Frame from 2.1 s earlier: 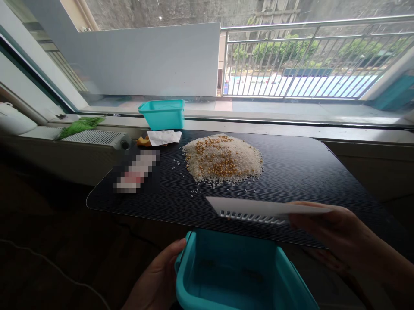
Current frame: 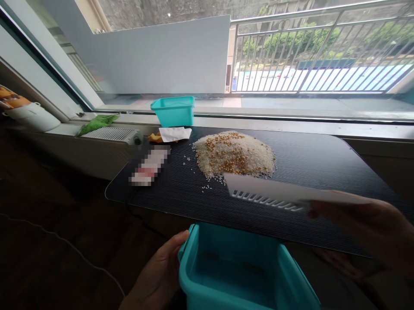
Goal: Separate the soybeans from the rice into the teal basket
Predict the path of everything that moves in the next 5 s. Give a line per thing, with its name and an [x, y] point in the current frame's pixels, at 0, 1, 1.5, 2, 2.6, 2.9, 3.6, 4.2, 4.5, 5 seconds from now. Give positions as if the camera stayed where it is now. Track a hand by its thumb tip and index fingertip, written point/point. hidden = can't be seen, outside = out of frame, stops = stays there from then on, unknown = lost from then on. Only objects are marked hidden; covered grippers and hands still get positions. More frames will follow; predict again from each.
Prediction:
white slotted plastic scraper: hidden [283, 182] [290, 198] [287, 211] [278, 181] [274, 174] [263, 178] [233, 192] [226, 199] [256, 184]
teal plastic basket: [241, 270] [243, 270] [244, 272] [245, 272] [245, 271] [244, 271] [243, 270] [215, 264] [213, 263] [231, 269]
left hand: [194, 233]/[200, 235] [196, 234]/[205, 232] [198, 235]/[204, 236] [197, 234]/[203, 235] [198, 234]/[205, 234] [197, 233]/[205, 232] [197, 233]/[202, 232] [173, 231]/[174, 232] [168, 230]/[172, 229] [184, 233]/[186, 234]

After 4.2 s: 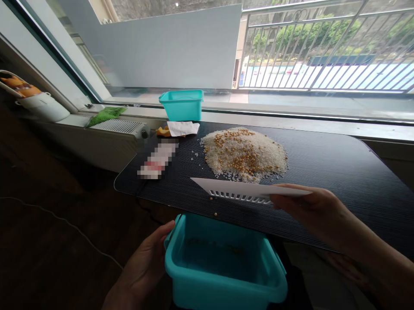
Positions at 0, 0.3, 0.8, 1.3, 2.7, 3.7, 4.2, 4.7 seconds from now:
white slotted plastic scraper: [245, 190] [237, 197] [270, 184] [292, 187] [306, 175] [287, 173] [285, 175] [283, 176]
teal plastic basket: [224, 261] [221, 260] [240, 268] [263, 274] [256, 271] stops
left hand: [181, 226]/[182, 227] [176, 224]/[179, 223] [192, 229]/[194, 229] [212, 230]/[219, 231] [207, 231]/[213, 231] stops
right hand: [271, 200]/[265, 200] [264, 207]/[257, 207] [294, 200]/[294, 209] [322, 205]/[321, 216] [327, 189]/[325, 202] [313, 184]/[310, 193] [310, 183]/[309, 193] [307, 184]/[308, 197]

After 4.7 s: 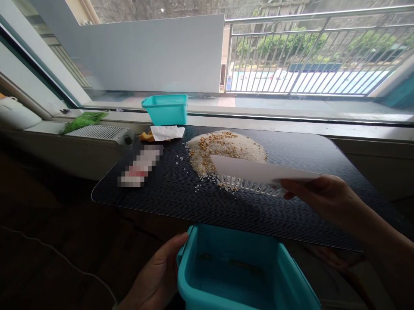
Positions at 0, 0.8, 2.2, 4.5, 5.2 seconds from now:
white slotted plastic scraper: [261, 175] [248, 181] [227, 195] [261, 190] [270, 170]
teal plastic basket: [241, 271] [237, 271] [207, 265] [239, 268] [239, 266]
left hand: [192, 234]/[199, 233] [190, 234]/[197, 233] [161, 231]/[165, 232] [192, 233]/[199, 233] [192, 233]/[195, 235]
right hand: [280, 182]/[283, 193] [271, 188]/[268, 193] [251, 206]/[254, 213] [285, 200]/[284, 209] [285, 178]/[286, 190]

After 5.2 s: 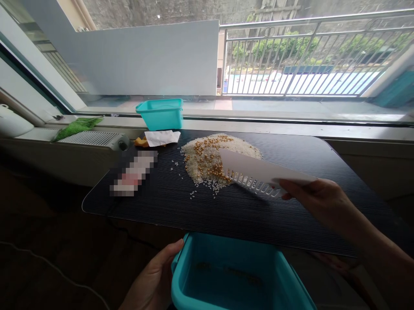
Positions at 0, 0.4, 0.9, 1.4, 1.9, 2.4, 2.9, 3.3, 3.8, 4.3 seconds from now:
white slotted plastic scraper: [265, 174] [273, 185] [274, 187] [273, 187] [269, 180] [289, 209] [237, 208] [267, 187] [266, 194] [278, 211]
teal plastic basket: [235, 276] [236, 279] [238, 283] [239, 282] [239, 284] [240, 285] [230, 287] [227, 284] [230, 284] [232, 283]
left hand: [187, 242]/[190, 245] [188, 242]/[195, 242] [189, 242]/[195, 244] [189, 242]/[196, 243] [189, 242]/[195, 241] [187, 243]/[194, 246] [181, 244]/[187, 244] [177, 242]/[179, 246] [180, 242]/[183, 245] [183, 242]/[185, 246]
right hand: [280, 183]/[282, 194] [294, 198]/[295, 207] [299, 202]/[302, 214] [293, 198]/[297, 212] [290, 195]/[293, 207] [318, 228]/[311, 226] [265, 222]/[258, 221] [289, 203]/[292, 215] [289, 210]/[292, 219] [304, 222]/[305, 226]

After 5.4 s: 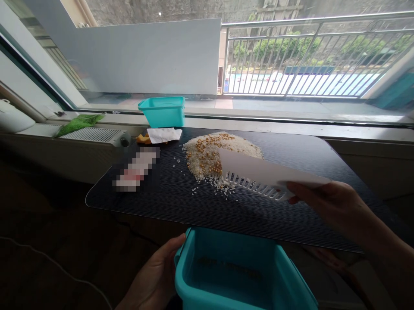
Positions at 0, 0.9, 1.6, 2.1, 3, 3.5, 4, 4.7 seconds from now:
white slotted plastic scraper: [268, 176] [268, 182] [255, 189] [276, 197] [270, 172] [265, 185] [282, 187] [286, 196]
right hand: [286, 185]/[286, 195] [289, 192]/[290, 203] [279, 202]/[282, 211] [299, 210]/[300, 217] [288, 184]/[284, 189] [290, 201]/[287, 206] [303, 204]/[303, 213] [308, 209]/[309, 219]

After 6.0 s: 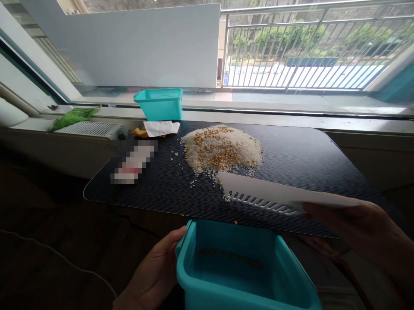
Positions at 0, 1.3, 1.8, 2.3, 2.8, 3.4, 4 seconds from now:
white slotted plastic scraper: [278, 194] [298, 178] [165, 206] [306, 177] [296, 185] [294, 173] [281, 167]
teal plastic basket: [239, 267] [204, 260] [181, 259] [237, 264] [254, 270] [254, 270] [252, 268]
left hand: [190, 229]/[195, 232] [163, 222]/[156, 226] [138, 224]/[139, 228] [190, 226]/[192, 230] [203, 228]/[208, 231] stops
right hand: [303, 208]/[298, 210] [314, 194]/[317, 203] [191, 207]/[187, 215] [328, 195]/[335, 207] [322, 199]/[322, 208] [314, 185]/[318, 198] [304, 176]/[303, 188]

